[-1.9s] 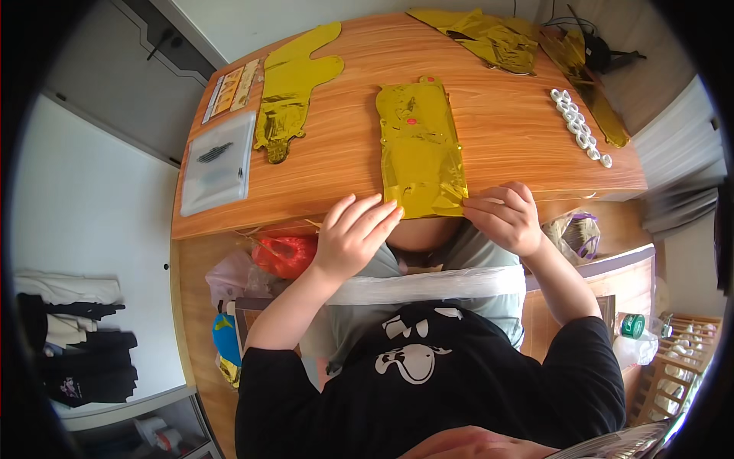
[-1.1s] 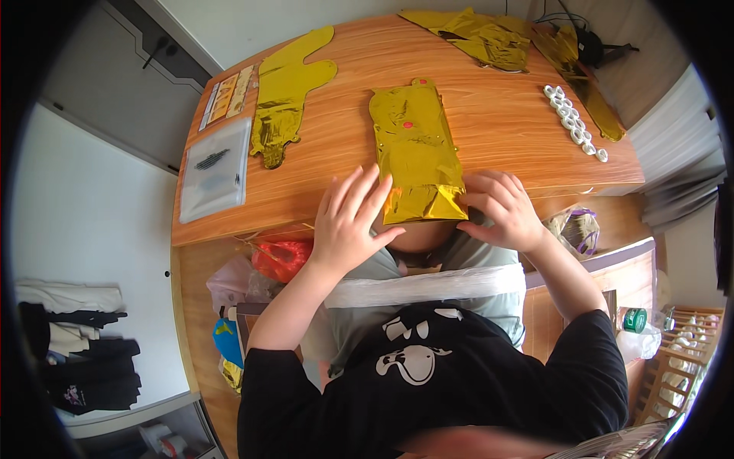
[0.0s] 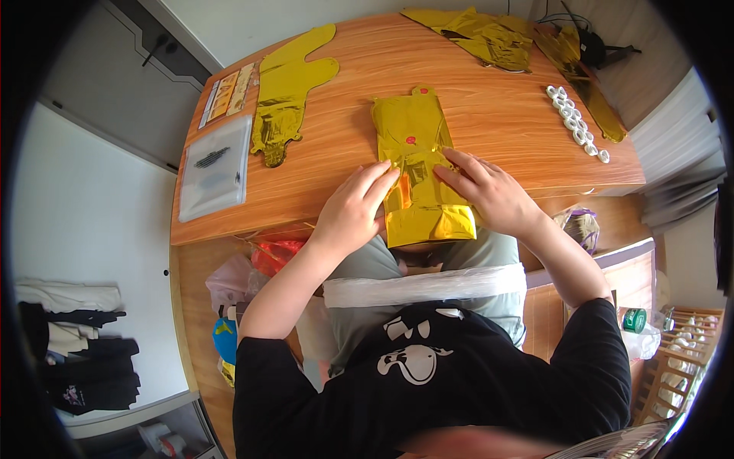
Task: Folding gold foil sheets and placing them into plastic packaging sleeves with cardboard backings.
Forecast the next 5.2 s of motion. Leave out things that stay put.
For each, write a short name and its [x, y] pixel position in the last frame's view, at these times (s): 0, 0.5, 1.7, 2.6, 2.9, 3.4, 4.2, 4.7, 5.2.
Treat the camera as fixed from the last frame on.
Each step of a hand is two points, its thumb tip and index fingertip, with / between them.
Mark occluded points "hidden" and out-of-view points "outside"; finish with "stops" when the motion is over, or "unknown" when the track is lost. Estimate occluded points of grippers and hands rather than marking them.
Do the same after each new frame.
gold foil balloon sheet: [417, 168] [417, 171] [416, 151] [411, 136] [411, 135] [416, 136] [420, 138] stops
left hand: [389, 211]/[396, 172] [385, 207]/[396, 175] [383, 194]/[391, 176] [384, 162]/[359, 124] [382, 149]/[363, 116] [424, 150]/[423, 111] [431, 169]/[423, 116] [430, 172]/[423, 118] unknown
right hand: [460, 199]/[442, 166] [461, 195]/[437, 165] [461, 183]/[451, 166] [441, 153]/[449, 110] [442, 143]/[455, 104] [445, 145]/[456, 108] [455, 162]/[461, 135] [454, 155]/[448, 118] [450, 160]/[441, 120]

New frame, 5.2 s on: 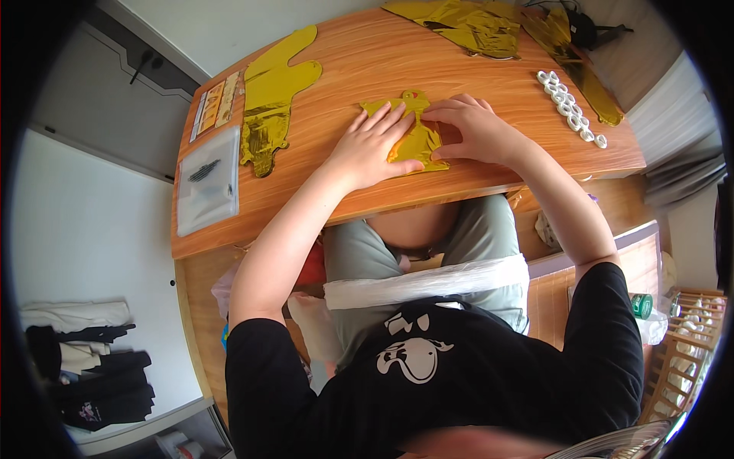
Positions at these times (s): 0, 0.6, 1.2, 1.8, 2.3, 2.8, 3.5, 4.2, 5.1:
gold foil balloon sheet: [412, 135] [404, 127] [398, 134] hidden hidden [397, 135] [393, 138] [404, 138] [426, 186]
right hand: [440, 156]/[429, 115] [370, 149]/[372, 103] [381, 126]/[381, 95] unknown

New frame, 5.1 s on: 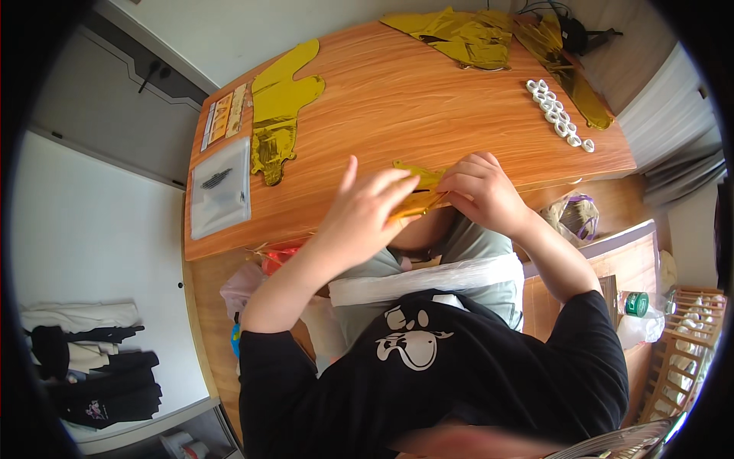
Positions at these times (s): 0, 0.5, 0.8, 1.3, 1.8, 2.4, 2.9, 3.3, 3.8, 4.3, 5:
gold foil balloon sheet: [417, 193] [404, 169] [412, 168] [416, 168] [413, 171] [413, 171] [414, 170] [414, 171] [414, 170] [410, 172] [407, 175]
left hand: [408, 213]/[414, 179] [395, 143]/[395, 112] [404, 157]/[411, 125] [408, 159]/[411, 125] [409, 160]/[409, 124] [409, 159]/[409, 122] [409, 158]/[409, 124] [408, 157]/[410, 124] [410, 158]/[409, 126] [407, 164]/[409, 128] [408, 142]/[418, 125]
right hand: [450, 200]/[442, 187] [432, 161]/[434, 124] [438, 154]/[436, 136] [440, 136]/[423, 126] [433, 136]/[422, 128] [431, 134]/[422, 129] [433, 136]/[421, 130] [435, 140]/[425, 132] [440, 149]/[428, 138] [440, 154]/[423, 139] unknown

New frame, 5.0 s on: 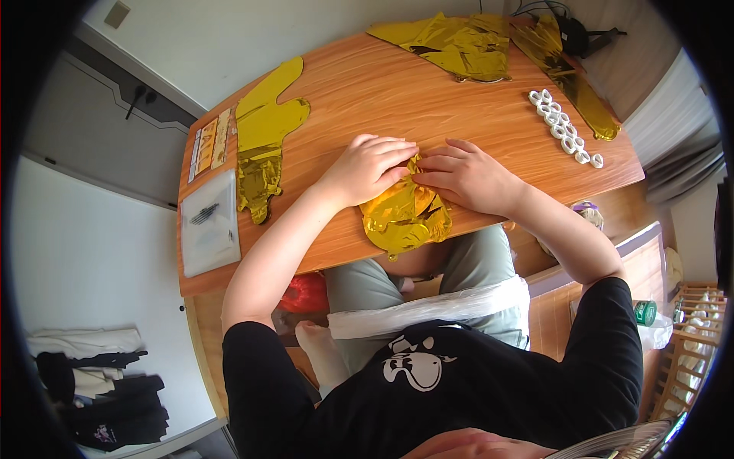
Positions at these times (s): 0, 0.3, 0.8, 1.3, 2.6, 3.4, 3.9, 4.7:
left hand: [405, 170]/[415, 150] [408, 178]/[415, 152] [410, 180]/[411, 141] [413, 199]/[421, 149] [397, 224]/[422, 147] [403, 188]/[392, 149] [407, 193]/[414, 150] [407, 195]/[416, 158]

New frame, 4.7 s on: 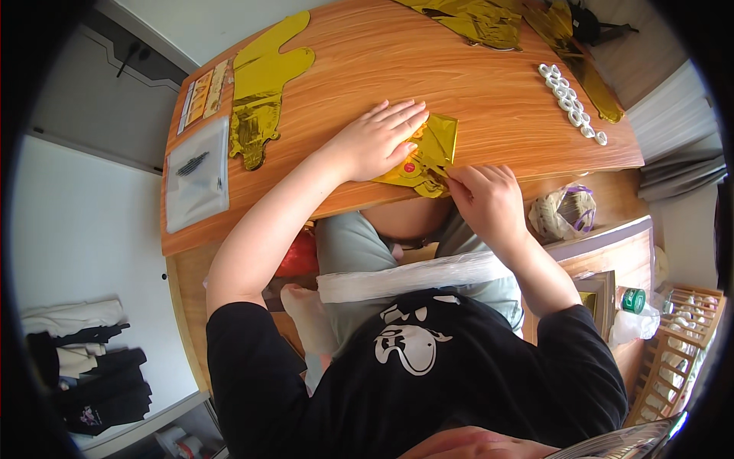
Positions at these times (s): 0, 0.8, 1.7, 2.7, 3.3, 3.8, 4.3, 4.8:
right hand: [455, 181]/[457, 174] [460, 182]/[441, 166] [429, 127]/[434, 128] [425, 126]/[427, 116] [426, 130]/[428, 117] [440, 144]/[439, 117] [435, 181]/[425, 152] [421, 192]/[430, 147]

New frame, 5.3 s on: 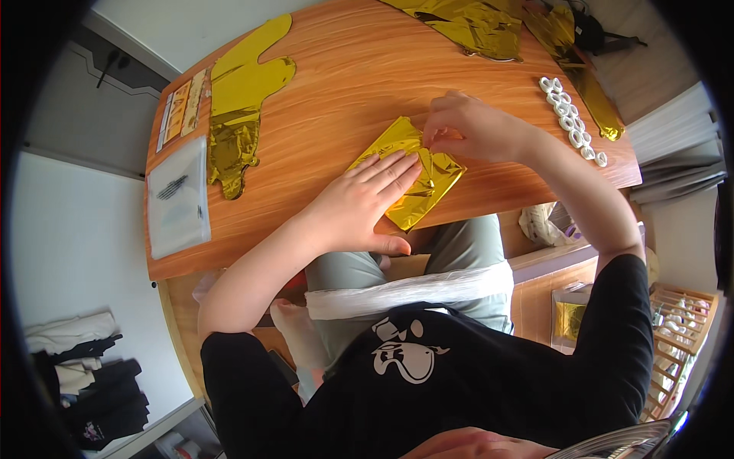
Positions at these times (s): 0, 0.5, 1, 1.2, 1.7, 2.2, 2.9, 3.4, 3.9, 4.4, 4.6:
left hand: [407, 254]/[415, 164] [411, 256]/[420, 166] [411, 253]/[417, 166] [410, 249]/[417, 165] [358, 129]/[383, 107] [399, 194]/[420, 161] [371, 141]/[360, 96] [394, 169]/[393, 118] [402, 144]/[408, 117] [390, 128]/[396, 137] [392, 134]/[401, 127]
right hand: [436, 144]/[433, 138] [437, 149]/[440, 141] [437, 148]/[447, 138] [439, 166]/[436, 156] [415, 217]/[414, 203] [425, 204]/[418, 191] [416, 180]/[412, 166] [412, 170]/[409, 159] [442, 160]/[453, 129] [433, 158]/[419, 135] [426, 158]/[411, 136]

